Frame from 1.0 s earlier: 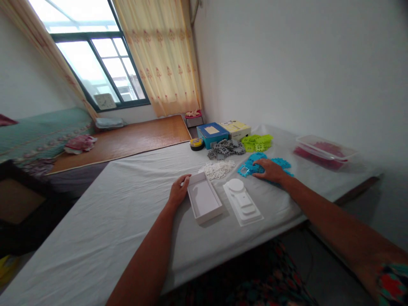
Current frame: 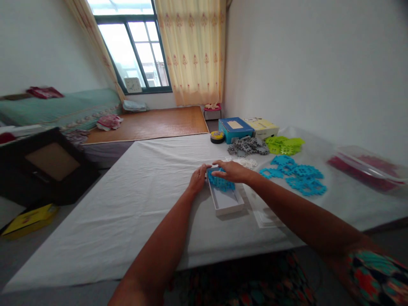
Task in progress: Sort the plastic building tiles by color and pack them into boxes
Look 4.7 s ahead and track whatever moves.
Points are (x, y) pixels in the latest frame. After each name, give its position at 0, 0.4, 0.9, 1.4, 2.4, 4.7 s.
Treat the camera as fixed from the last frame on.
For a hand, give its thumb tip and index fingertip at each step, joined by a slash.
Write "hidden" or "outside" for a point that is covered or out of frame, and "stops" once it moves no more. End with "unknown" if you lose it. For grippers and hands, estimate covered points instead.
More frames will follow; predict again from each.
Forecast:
bunch of blue plastic tiles: (283, 163) (283, 163) (282, 161) (277, 165) (223, 189) (221, 190)
bunch of blue plastic tiles: (303, 173) (303, 173) (303, 173) (303, 173) (303, 173) (280, 155)
left hand: (205, 164)/(212, 167) (212, 172)/(213, 167) (212, 171)/(213, 167) (211, 170)/(213, 167) stops
right hand: (213, 176)/(210, 166) (241, 162)/(235, 158) (277, 162)/(282, 153) (269, 167)/(270, 158) (219, 186)/(213, 177) (273, 160)/(277, 155)

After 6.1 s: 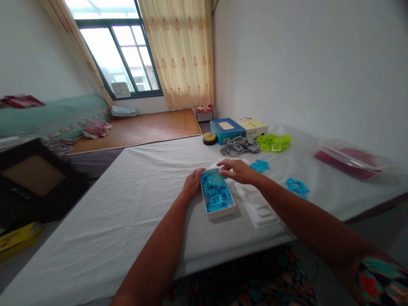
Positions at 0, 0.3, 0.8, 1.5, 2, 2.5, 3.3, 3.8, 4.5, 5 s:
bunch of blue plastic tiles: (259, 166) (259, 166) (259, 166) (271, 172) (276, 170) (218, 175) (220, 184) (216, 184) (216, 187) (216, 187)
left hand: (200, 169)/(206, 170) (201, 169)/(207, 170) (201, 169)/(206, 170) (202, 169)/(207, 170) (201, 170)/(207, 170) (199, 169)/(207, 170) (215, 180)/(217, 189) (200, 167)/(206, 175) stops
right hand: (224, 167)/(221, 161) (243, 166)/(243, 164) (261, 172)/(261, 155) (266, 175)/(264, 164) (273, 168)/(270, 164) (217, 177)/(212, 170) (235, 188)/(227, 181) (220, 176)/(216, 172) (277, 189)/(272, 173) (290, 188)/(293, 180)

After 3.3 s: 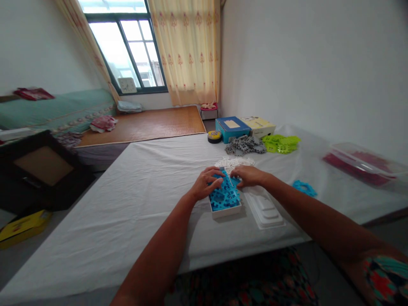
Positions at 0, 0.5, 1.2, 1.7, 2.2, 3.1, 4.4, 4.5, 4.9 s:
white molded plastic lid: (263, 207) (263, 207) (263, 207) (263, 207) (263, 207) (263, 207) (267, 205) (267, 205) (236, 189)
bunch of blue plastic tiles: (305, 188) (305, 188) (305, 188) (310, 187) (223, 188) (219, 191) stops
left hand: (220, 178)/(222, 188) (205, 165)/(210, 173) (208, 167)/(213, 170) (205, 166)/(211, 170) (204, 167)/(210, 170) (203, 165)/(211, 169) (212, 179)/(211, 178) (212, 175)/(211, 175) (189, 174)/(192, 172)
right hand: (239, 187)/(231, 180) (225, 174)/(221, 170) (283, 191)/(278, 174) (296, 190)/(300, 182) (218, 190)/(214, 183) (258, 206)/(253, 187) (263, 207)/(260, 195) (264, 206)/(262, 195) (232, 192)/(233, 178)

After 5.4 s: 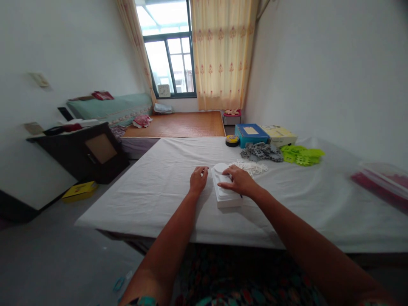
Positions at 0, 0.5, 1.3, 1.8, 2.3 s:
white rectangular box: (228, 195) (231, 194) (274, 191) (345, 189) (359, 191)
white molded plastic lid: (225, 183) (229, 180) (282, 181) (357, 180) (365, 179)
left hand: (206, 169)/(209, 169) (208, 169)/(211, 170) (211, 169)/(211, 169) (218, 172)/(218, 172) (231, 172)/(233, 174)
right hand: (219, 184)/(223, 175) (224, 190)/(234, 167) (286, 211)/(299, 180) (359, 206)/(384, 183) (304, 187)/(301, 171)

